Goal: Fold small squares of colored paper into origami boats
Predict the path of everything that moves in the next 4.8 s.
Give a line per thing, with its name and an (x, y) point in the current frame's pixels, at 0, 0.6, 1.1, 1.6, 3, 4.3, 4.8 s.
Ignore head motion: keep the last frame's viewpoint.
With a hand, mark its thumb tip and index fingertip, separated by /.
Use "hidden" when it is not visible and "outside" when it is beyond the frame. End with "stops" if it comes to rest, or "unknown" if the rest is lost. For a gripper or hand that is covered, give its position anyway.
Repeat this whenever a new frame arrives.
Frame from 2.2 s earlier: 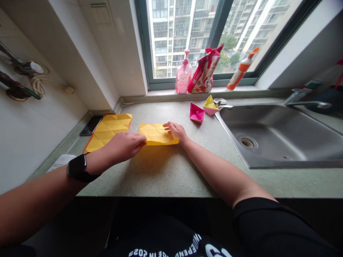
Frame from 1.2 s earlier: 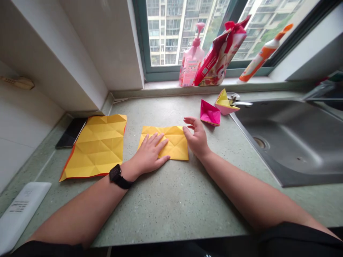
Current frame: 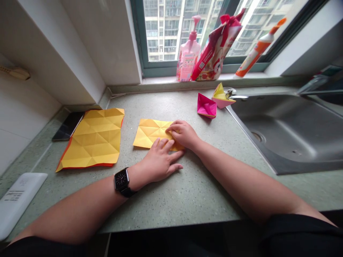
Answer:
yellow origami paper: (160, 134) (160, 135) (160, 135) (159, 135) (161, 132) (160, 120) (165, 130)
left hand: (182, 167)/(183, 152) (163, 161)/(154, 159) (144, 152)/(132, 155) (162, 165)/(156, 150) (170, 154)/(167, 144) (151, 125)/(149, 121) (158, 138)/(165, 128)
right hand: (171, 131)/(165, 133) (168, 134)/(166, 134) (168, 134)/(166, 134) (169, 133)/(165, 134) (177, 127)/(169, 124) (173, 125)/(170, 123) (171, 131)/(173, 133)

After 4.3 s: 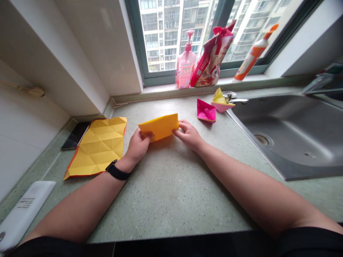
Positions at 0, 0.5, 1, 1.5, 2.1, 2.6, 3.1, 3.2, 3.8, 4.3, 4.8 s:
yellow origami paper: (160, 127) (165, 137) (162, 134) (162, 134) (161, 134) (162, 134) (161, 138) stops
left hand: (152, 132)/(150, 128) (159, 144)/(166, 134) (168, 158)/(173, 145) (171, 158)/(172, 146) (172, 159)/(172, 146) (177, 156)/(174, 145) (159, 161)/(158, 158) (156, 164)/(156, 160) (153, 166)/(156, 160) (154, 166)/(156, 161) (150, 145)/(148, 136)
right hand: (173, 131)/(171, 129) (172, 137)/(175, 139) (175, 135)/(172, 127) (172, 140)/(172, 128) (174, 139)/(178, 125) (172, 138)/(178, 124) (172, 138)/(177, 125) (172, 138)/(177, 125) (162, 145)/(172, 123) (181, 130)/(188, 121) (180, 136)/(181, 125)

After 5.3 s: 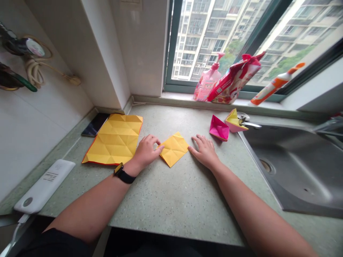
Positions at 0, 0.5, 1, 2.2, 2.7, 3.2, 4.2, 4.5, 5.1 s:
yellow origami paper: (174, 148) (159, 130) (162, 147) (173, 147) (172, 146) stops
left hand: (162, 146)/(160, 147) (143, 129)/(141, 134) (162, 167)/(176, 155) (169, 158)/(167, 162) (168, 160)/(175, 159) (170, 161)/(177, 158) (170, 164)/(173, 164) (170, 165)/(174, 164) (170, 168)/(173, 164)
right hand: (190, 147)/(191, 139) (195, 142)/(194, 135) (203, 138)/(199, 130) (187, 148)/(185, 145) (189, 146)/(184, 143) (178, 160)/(175, 160) (190, 149)/(189, 151) (195, 144)/(190, 143) (181, 157)/(176, 157)

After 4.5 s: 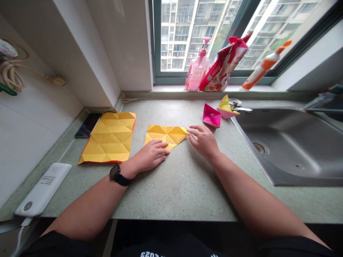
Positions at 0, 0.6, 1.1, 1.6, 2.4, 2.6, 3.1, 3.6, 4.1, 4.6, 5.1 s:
left hand: (166, 157)/(170, 155) (166, 160)/(170, 155) (147, 151)/(160, 147) (148, 148)/(153, 151) (155, 147)/(159, 149) (159, 151)/(162, 153) (165, 165)/(168, 159) (165, 165)/(168, 158) (150, 152)/(147, 152) (157, 158)/(155, 156) (164, 162)/(165, 158)
right hand: (189, 134)/(185, 133) (177, 148)/(172, 149) (177, 149)/(171, 148) (177, 148)/(172, 145) (176, 151)/(170, 149) (175, 151)/(170, 149) (174, 156)/(168, 155) (173, 157)/(167, 155) (173, 156)/(167, 155) (174, 155)/(167, 155) (179, 153)/(168, 155)

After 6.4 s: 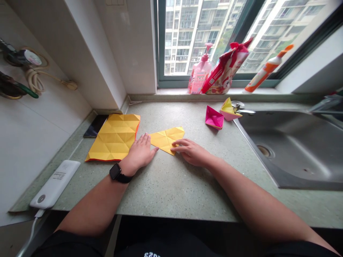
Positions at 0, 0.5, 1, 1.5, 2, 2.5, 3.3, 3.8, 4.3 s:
yellow origami paper: (167, 139) (167, 137) (168, 138) (168, 136) (168, 138) (168, 137) (168, 136) (173, 141) (176, 144)
left hand: (157, 148)/(150, 137) (170, 162)/(172, 148) (170, 163)/(174, 157) (171, 162)/(177, 155) (172, 160)/(172, 159) (172, 162)/(175, 161) (160, 147)/(169, 142) (168, 156)/(173, 153) (170, 159)/(174, 159)
right hand: (181, 152)/(170, 153) (182, 148)/(171, 145) (184, 139)/(182, 127) (184, 138)/(183, 125) (184, 138)/(181, 128) (186, 135)/(186, 125) (184, 140)/(178, 142) (183, 141)/(178, 138) (180, 146)/(177, 141)

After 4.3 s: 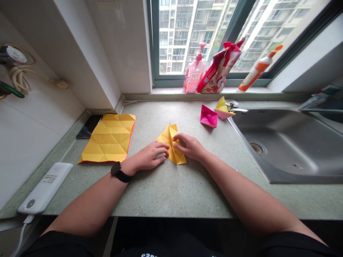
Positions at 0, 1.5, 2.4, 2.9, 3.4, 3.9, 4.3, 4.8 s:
left hand: (166, 159)/(169, 158) (170, 161)/(174, 154) (168, 156)/(171, 147) (166, 152)/(169, 143) (164, 150)/(170, 145) (169, 157)/(169, 145) (169, 159)/(170, 145) (170, 160)/(170, 145)
right hand: (175, 146)/(172, 141) (177, 142)/(170, 140) (175, 134)/(169, 130) (177, 139)/(168, 137) (186, 158)/(173, 157) (191, 165)/(175, 165) (182, 156)/(172, 150) (175, 135)/(169, 131)

